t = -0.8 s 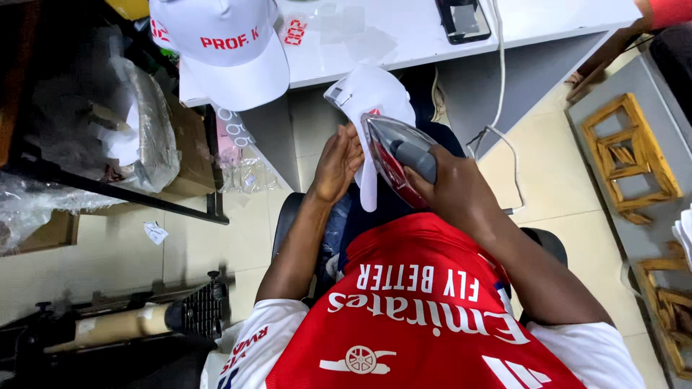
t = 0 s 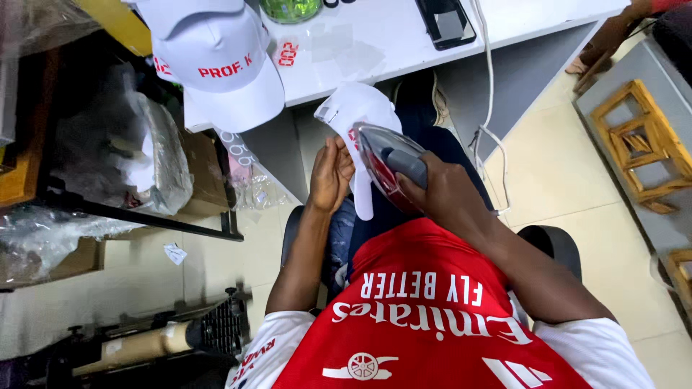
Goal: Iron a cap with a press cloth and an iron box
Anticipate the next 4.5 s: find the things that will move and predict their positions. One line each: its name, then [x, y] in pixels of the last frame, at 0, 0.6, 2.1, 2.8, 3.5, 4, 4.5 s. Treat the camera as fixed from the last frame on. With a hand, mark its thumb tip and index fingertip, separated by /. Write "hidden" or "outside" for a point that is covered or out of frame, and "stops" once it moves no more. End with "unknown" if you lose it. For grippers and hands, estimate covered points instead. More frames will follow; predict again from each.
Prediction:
left hand: [328, 137]/[362, 129] [324, 138]/[360, 124] [335, 137]/[350, 140] [336, 135]/[357, 137] [326, 140]/[361, 138] [324, 141]/[359, 157] [329, 147]/[349, 165]
right hand: [387, 174]/[411, 165] [393, 179]/[413, 167] [398, 180]/[416, 168] [395, 190]/[412, 176] [391, 181]/[410, 169] stops

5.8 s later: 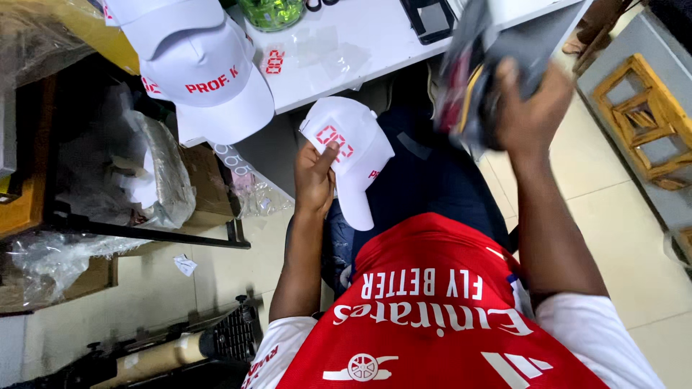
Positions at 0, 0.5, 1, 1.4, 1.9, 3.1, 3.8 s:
grey and red clothes iron: [487, 81] outside [509, 10] stops
white cap with red 002 print: [348, 146] [359, 149] [361, 147] [358, 151] [349, 146] [363, 142] [378, 189]
left hand: [335, 141]/[334, 132] [356, 151]/[353, 138] [360, 149]/[350, 141] [332, 139]/[352, 135] [340, 142]/[347, 126] [372, 161]/[381, 163] [343, 140]/[347, 150]
right hand: [500, 63]/[508, 79] outside unknown

